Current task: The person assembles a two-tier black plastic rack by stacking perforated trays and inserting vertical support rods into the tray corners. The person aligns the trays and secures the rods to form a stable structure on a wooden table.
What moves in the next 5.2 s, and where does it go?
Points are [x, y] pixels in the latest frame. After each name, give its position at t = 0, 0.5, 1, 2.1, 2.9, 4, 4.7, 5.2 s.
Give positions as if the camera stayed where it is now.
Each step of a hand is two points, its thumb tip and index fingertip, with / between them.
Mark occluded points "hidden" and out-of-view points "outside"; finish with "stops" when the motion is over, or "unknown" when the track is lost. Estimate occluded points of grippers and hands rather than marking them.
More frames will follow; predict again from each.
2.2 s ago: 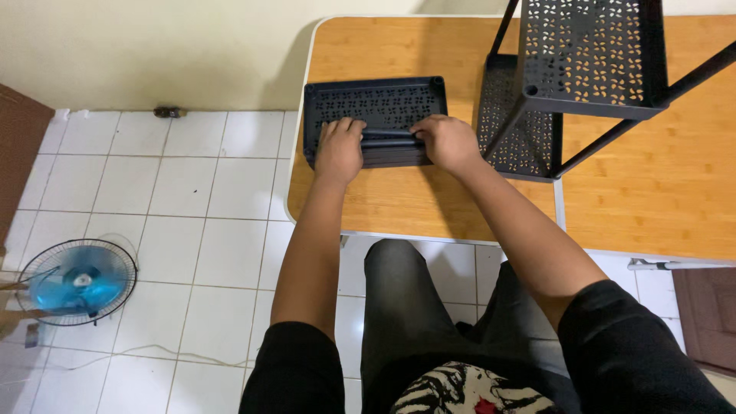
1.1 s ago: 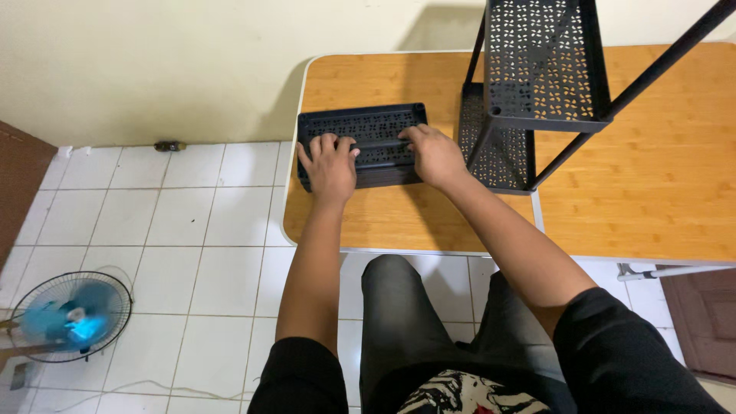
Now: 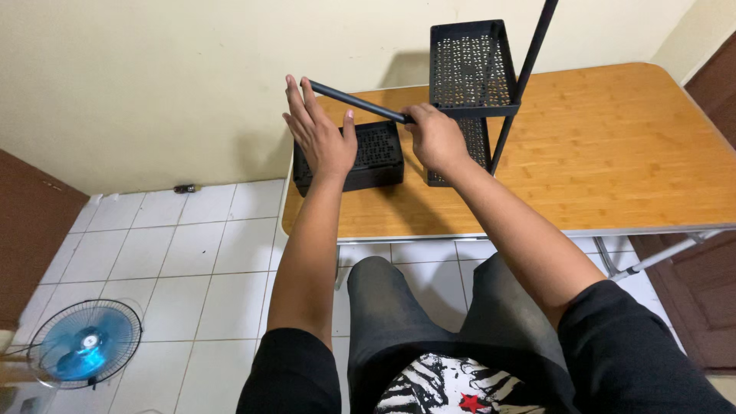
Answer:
black plastic support rod: [362, 105] [383, 71] [402, 52] [429, 27] [426, 28] [424, 34] stops
left hand: [349, 111]/[302, 78] [407, 85]/[400, 71] [420, 77]/[417, 61] [454, 31]/[438, 52] [456, 33]/[434, 60] [454, 35]/[437, 55] stops
right hand: [410, 127]/[404, 116] [424, 107]/[425, 91] [431, 102]/[428, 86] [433, 109]/[423, 97] [429, 112]/[420, 107] [433, 114]/[433, 115] [428, 110]/[419, 107] [428, 114]/[421, 108]

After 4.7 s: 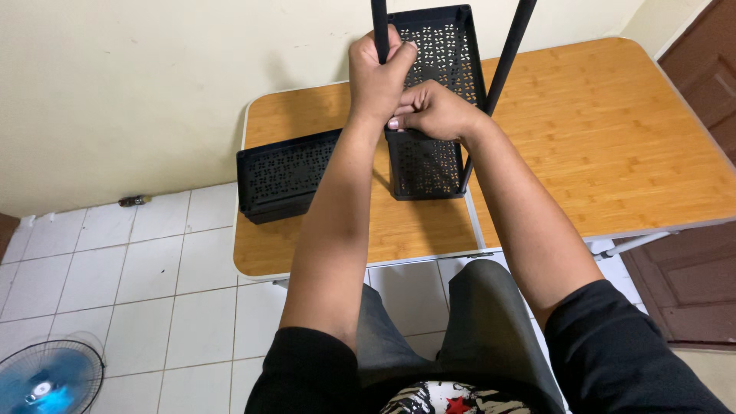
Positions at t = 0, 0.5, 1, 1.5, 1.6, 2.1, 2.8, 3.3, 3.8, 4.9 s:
black plastic support rod: [381, 40] [382, 41] [383, 39] [384, 37] [382, 35] [384, 38] [389, 36] [404, 38] [423, 38] [419, 45]
two-tier black plastic rack: [432, 106] [431, 107] [430, 109] [432, 107] [432, 107] [432, 107] [433, 107] [447, 112] [461, 114] [461, 107]
left hand: [411, 43]/[392, 65] [411, 42]/[393, 65] [409, 44]/[394, 66] [411, 49]/[389, 68] [410, 48]/[390, 67] [411, 46]/[395, 64] [415, 39]/[400, 61] [431, 46]/[411, 68] [451, 48]/[429, 69] [445, 39]/[429, 49]
right hand: [392, 123]/[381, 119] [392, 128]/[383, 121] [393, 126]/[384, 122] [393, 123]/[382, 118] [391, 125]/[380, 118] [392, 122]/[384, 119] [396, 123]/[399, 115] [407, 126]/[411, 120] [421, 128]/[423, 121] [424, 121]/[419, 122]

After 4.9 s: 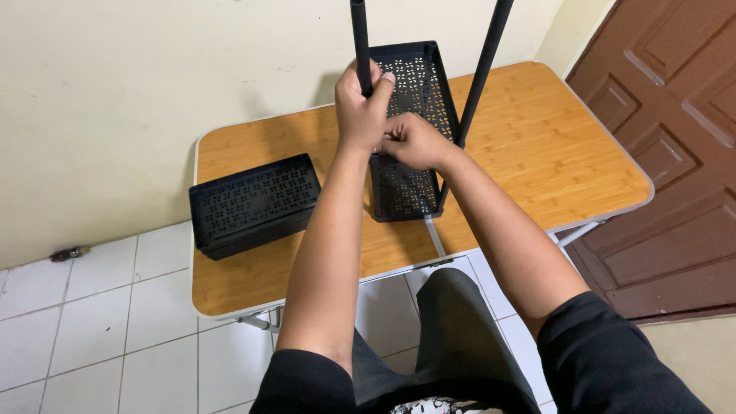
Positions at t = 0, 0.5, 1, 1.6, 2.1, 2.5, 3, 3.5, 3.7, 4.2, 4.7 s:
black plastic support rod: [365, 78] [364, 80] [368, 79] [363, 83] [366, 79] [364, 80] [375, 80] [377, 84] [381, 83] [378, 83] [376, 79]
left hand: [387, 72]/[374, 82] [392, 65]/[374, 94] [391, 73]/[379, 92] [386, 71]/[375, 92] [388, 75]/[375, 97] [388, 74]/[375, 95] [398, 74]/[383, 96] [402, 77]/[387, 100] [404, 79]/[389, 101] [402, 85]/[387, 102] [396, 70]/[389, 81]
right hand: [377, 146]/[372, 147] [382, 146]/[379, 147] [375, 151]/[370, 145] [382, 147]/[381, 144] [373, 154]/[364, 145] [375, 150]/[368, 144] [383, 152]/[377, 148] [387, 157]/[385, 151] [387, 157]/[382, 151] [382, 153]/[374, 150] [391, 148]/[388, 149]

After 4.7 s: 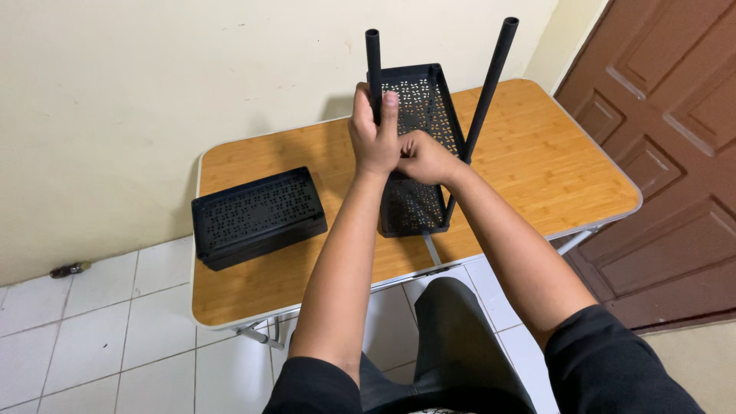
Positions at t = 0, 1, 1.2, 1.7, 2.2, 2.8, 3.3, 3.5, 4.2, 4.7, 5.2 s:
left hand: [395, 91]/[388, 101] [402, 99]/[386, 117] [398, 104]/[388, 114] [401, 103]/[386, 118] [397, 106]/[386, 114] [399, 115]/[382, 130] [388, 104]/[383, 112] [394, 104]/[381, 122] [399, 117]/[380, 133] [375, 108]/[381, 116] [377, 104]/[384, 112]
right hand: [390, 164]/[387, 165] [385, 169]/[379, 167] [389, 167]/[388, 164] [388, 168]/[387, 165] [390, 168]/[386, 160] [389, 171]/[386, 169] [395, 164]/[398, 156] [430, 128]/[435, 123] [443, 116]/[473, 130] [444, 117]/[478, 129] [490, 99]/[466, 115]

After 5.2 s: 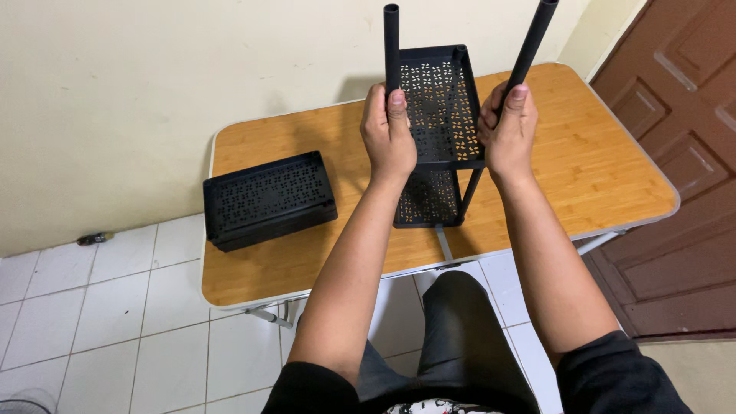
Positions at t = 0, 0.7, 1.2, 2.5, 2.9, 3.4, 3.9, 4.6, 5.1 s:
black plastic support rod: [393, 87] [389, 93] [392, 88] [389, 87] [390, 87] [394, 89] [366, 74] [346, 55] [345, 53]
left hand: [398, 90]/[405, 98] [416, 96]/[403, 117] [417, 109]/[399, 120] [418, 105]/[395, 122] [416, 102]/[397, 120] [416, 96]/[402, 119] [394, 89]/[345, 68] [462, 155]/[463, 138] [462, 157]/[459, 148]
right hand: [525, 87]/[495, 104] [465, 98]/[497, 123] [469, 115]/[507, 125] [467, 111]/[505, 123] [478, 98]/[493, 123] [465, 146]/[472, 150] [448, 156]/[455, 159] [375, 185]/[401, 152] [418, 215]/[431, 178]

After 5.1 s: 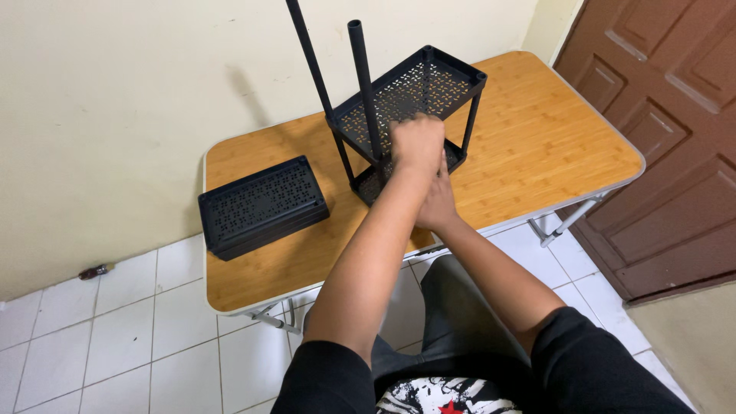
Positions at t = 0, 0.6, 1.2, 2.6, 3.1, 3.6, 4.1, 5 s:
black plastic support rod: [311, 55] [326, 49] [349, 23] [366, 24] [360, 13] [357, 24] [359, 22] [350, 42]
two-tier black plastic rack: [406, 124] [415, 129] [392, 138] [363, 135] [360, 137] [354, 141] [357, 141] [354, 158]
left hand: [430, 140]/[426, 133] [395, 138]/[396, 143] [352, 144]/[343, 124] [337, 148]/[313, 117] [335, 153]/[311, 122] [331, 155]/[308, 122] [338, 149]/[311, 123] [260, 183]/[231, 161]
right hand: [395, 198]/[402, 161] [506, 91]/[495, 81] [442, 157]/[448, 120] [374, 128]/[385, 98] [371, 127]/[379, 105] [370, 130]/[378, 110] [367, 129]/[377, 104] [298, 158]/[308, 125]

